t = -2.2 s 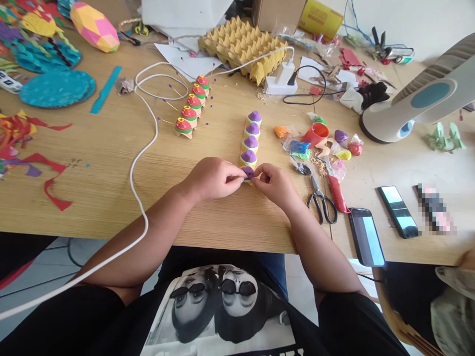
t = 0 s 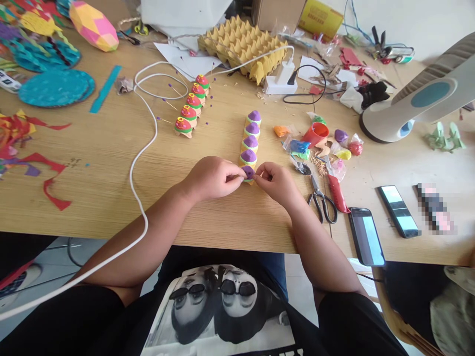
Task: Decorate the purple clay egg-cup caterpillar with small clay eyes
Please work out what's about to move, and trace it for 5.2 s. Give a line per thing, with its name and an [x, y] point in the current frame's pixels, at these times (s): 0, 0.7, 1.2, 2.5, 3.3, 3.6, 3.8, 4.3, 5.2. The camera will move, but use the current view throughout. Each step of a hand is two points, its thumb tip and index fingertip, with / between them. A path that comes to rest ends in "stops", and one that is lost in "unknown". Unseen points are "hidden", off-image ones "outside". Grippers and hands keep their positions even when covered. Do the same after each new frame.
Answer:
left hand: [241, 178]/[244, 181] [241, 179]/[243, 183] [241, 179]/[243, 183] [243, 176]/[237, 175] [240, 159]/[242, 159] [251, 172]/[253, 167] [253, 176]/[255, 172] [254, 174]/[255, 169] [248, 165]/[252, 160]
right hand: [253, 178]/[257, 180] [251, 179]/[255, 181] [251, 180]/[255, 180] [249, 179]/[258, 173] [283, 143]/[269, 158] [294, 141]/[261, 154] [293, 143]/[254, 154] [257, 171]/[255, 175] [263, 159]/[261, 177]

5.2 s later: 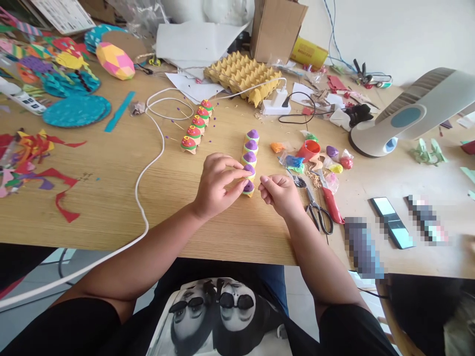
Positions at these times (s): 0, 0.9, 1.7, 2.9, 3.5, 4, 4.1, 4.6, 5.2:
left hand: [246, 180]/[250, 175] [251, 184]/[255, 177] [249, 183]/[254, 177] [254, 187]/[256, 184] stops
right hand: [260, 174]/[258, 190] [254, 181]/[252, 187] [263, 175]/[263, 185] [253, 184]/[255, 198] stops

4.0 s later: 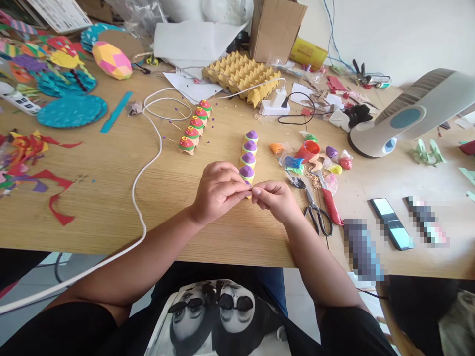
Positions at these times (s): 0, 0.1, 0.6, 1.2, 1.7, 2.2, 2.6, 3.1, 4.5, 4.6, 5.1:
right hand: [252, 188]/[251, 198] [252, 188]/[251, 197] [253, 186]/[253, 200] [253, 188]/[251, 188] [258, 180]/[255, 192] [259, 180]/[258, 192] [255, 182]/[255, 192] [251, 188]/[251, 195] [252, 186]/[251, 197] [253, 185]/[253, 199] [255, 182]/[254, 200]

